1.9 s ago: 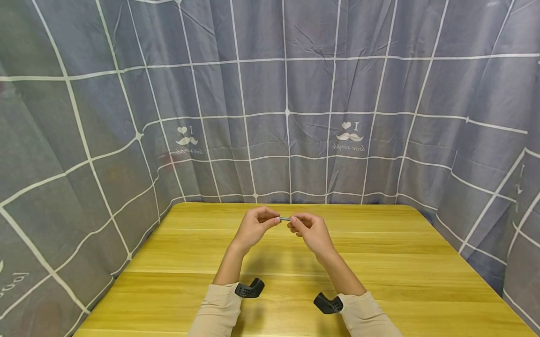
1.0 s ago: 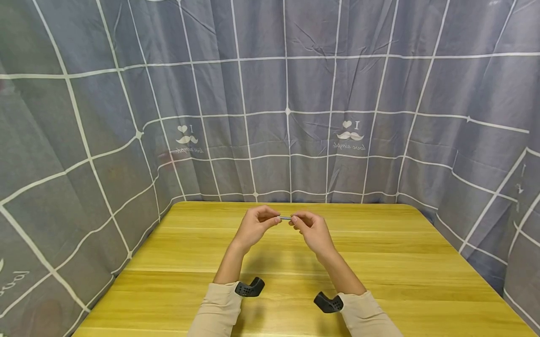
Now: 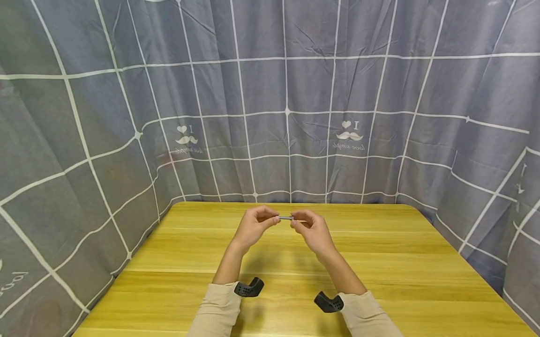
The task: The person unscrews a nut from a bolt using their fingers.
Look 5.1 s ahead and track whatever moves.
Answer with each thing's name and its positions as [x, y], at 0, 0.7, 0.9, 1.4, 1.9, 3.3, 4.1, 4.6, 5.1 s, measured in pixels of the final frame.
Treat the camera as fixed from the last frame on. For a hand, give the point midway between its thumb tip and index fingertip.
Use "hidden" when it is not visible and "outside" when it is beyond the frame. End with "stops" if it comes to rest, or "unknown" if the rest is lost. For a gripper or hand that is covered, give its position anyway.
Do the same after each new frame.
silver metal bolt: [284, 218] [285, 219] [284, 218] [284, 219] [284, 218] [284, 218] [283, 218] [275, 228] [271, 241]
small metal nut: [293, 218] [292, 219] [294, 218] [292, 219] [294, 218] [293, 218] [293, 218] [313, 227] hidden
left hand: [276, 218] [276, 218] [276, 218] [276, 218] [276, 218] [275, 218] [274, 218] [267, 229] [264, 242]
right hand: [288, 217] [288, 218] [287, 216] [287, 219] [288, 218] [286, 220] [290, 218] [308, 228] [316, 242]

